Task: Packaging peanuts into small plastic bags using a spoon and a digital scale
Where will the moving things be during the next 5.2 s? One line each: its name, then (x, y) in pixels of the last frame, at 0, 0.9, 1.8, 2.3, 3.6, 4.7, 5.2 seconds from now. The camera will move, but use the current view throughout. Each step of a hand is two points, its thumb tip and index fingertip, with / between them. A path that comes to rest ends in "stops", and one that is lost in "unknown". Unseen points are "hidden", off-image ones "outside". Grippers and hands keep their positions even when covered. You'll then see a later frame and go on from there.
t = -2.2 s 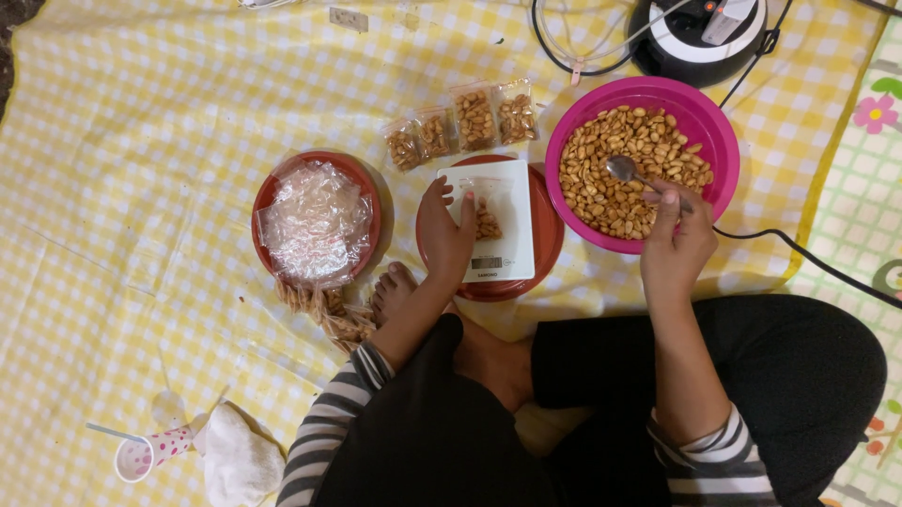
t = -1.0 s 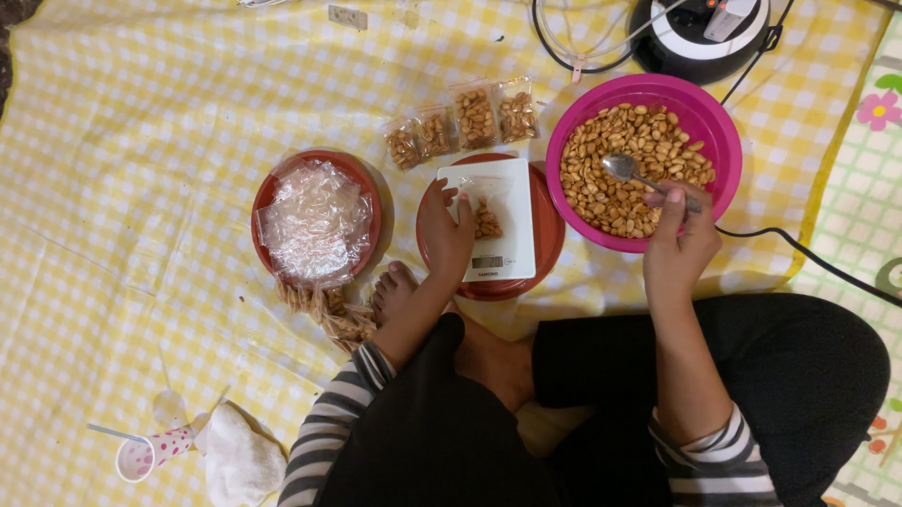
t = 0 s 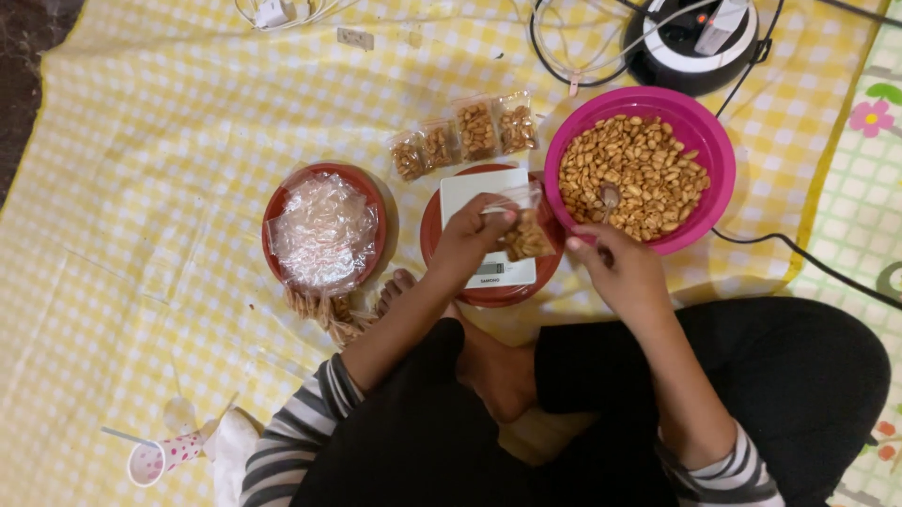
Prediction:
clear zip bag of peanuts: (523, 228) (549, 247) (552, 243) (553, 244) (550, 255) stops
left hand: (508, 215)/(512, 206) (537, 244)/(544, 231) (537, 243)/(532, 229) (532, 237)/(533, 225) (540, 251)/(542, 241) (543, 252)/(540, 246) (543, 253)/(543, 252)
right hand: (572, 250)/(579, 233) (562, 247)/(566, 235) (571, 243)/(566, 238) (555, 253)/(560, 234) (554, 251)/(555, 244) (552, 250)/(548, 245) (567, 241)/(562, 240)

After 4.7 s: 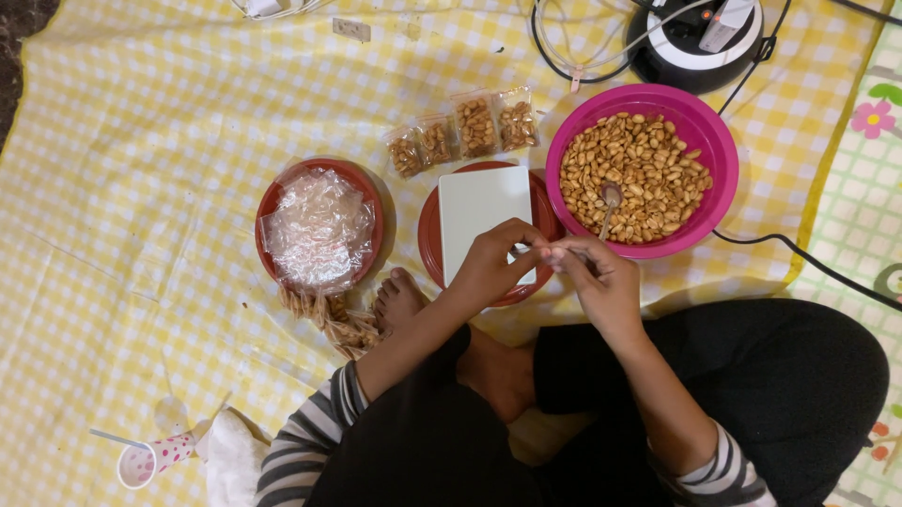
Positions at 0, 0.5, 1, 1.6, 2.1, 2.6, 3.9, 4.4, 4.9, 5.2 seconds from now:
clear zip bag of peanuts: (551, 256) (555, 255) (563, 249) (552, 249) (550, 243) (544, 243) (530, 241) (531, 244) stops
left hand: (545, 253)/(542, 247) (545, 254)/(545, 254) (542, 252)/(542, 251) (546, 252)/(547, 242) (548, 277)/(542, 250) (546, 271)/(538, 250) (540, 280)/(535, 237) (540, 263)/(534, 253) stops
right hand: (555, 251)/(550, 246) (570, 242)/(565, 242) (589, 237)/(583, 234) (582, 235)/(577, 229) (551, 257)/(557, 240) (545, 264)/(555, 235) (545, 274)/(552, 235) (547, 271)/(550, 245) stops

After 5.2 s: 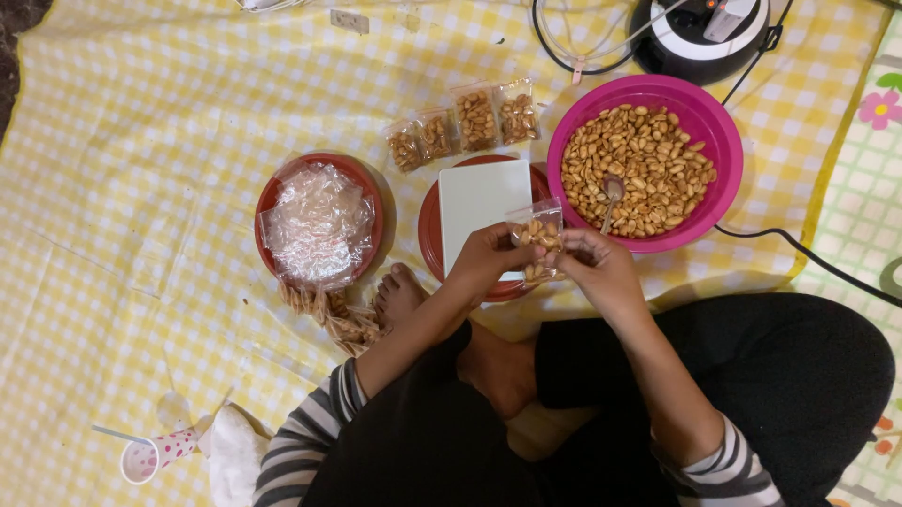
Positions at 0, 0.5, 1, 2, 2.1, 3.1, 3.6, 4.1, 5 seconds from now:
clear zip bag of peanuts: (538, 241) (527, 231) (527, 231) (441, 172) (422, 156) (503, 121) (501, 124) (500, 122) (506, 126)
left hand: (542, 253)/(534, 238) (527, 233)/(522, 223) (512, 226)/(516, 230) (441, 192)/(426, 165) (426, 170)/(412, 150) (501, 128)/(504, 86) (511, 134)/(501, 110) (509, 137)/(499, 111) (528, 153)/(503, 111)
right hand: (544, 261)/(550, 237) (544, 256)/(560, 216) outside/(778, 168) (616, 237)/(618, 217) (616, 236)/(619, 222) (602, 240)/(601, 226) stops

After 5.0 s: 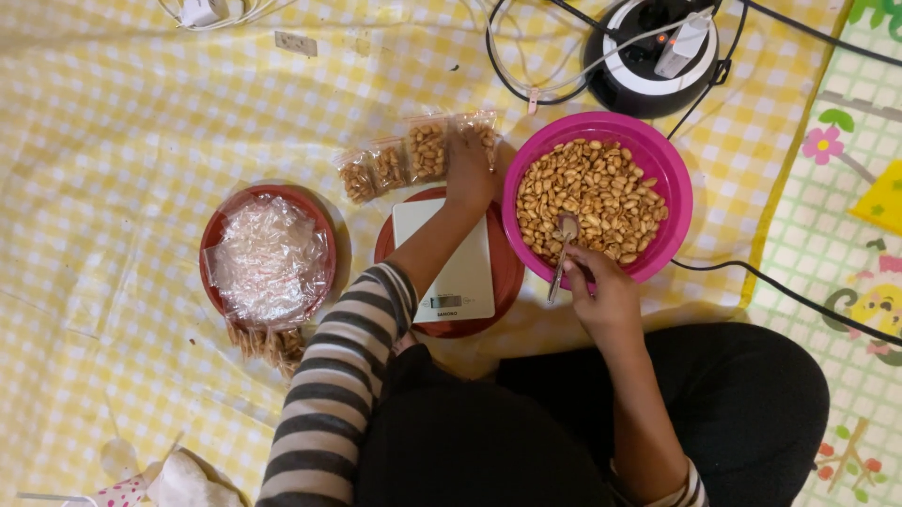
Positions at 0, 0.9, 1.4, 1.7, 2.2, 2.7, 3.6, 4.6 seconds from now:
smaller clear bag of peanuts: hidden hidden hidden hidden (331, 340) (405, 266) (447, 261) (447, 261)
left hand: (497, 169)/(471, 127) (305, 283)/(313, 256) (316, 366)/(319, 352) (329, 344)/(336, 334) (322, 335)/(323, 333) (398, 270)/(399, 264) (410, 256)/(407, 262) (422, 265)/(403, 258)
right hand: (567, 266)/(568, 250) (588, 300)/(572, 283) (575, 305)/(565, 277) (577, 301)/(569, 272) (572, 301)/(567, 274) (573, 300)/(565, 271) (561, 307)/(551, 274) (566, 300)/(561, 282)

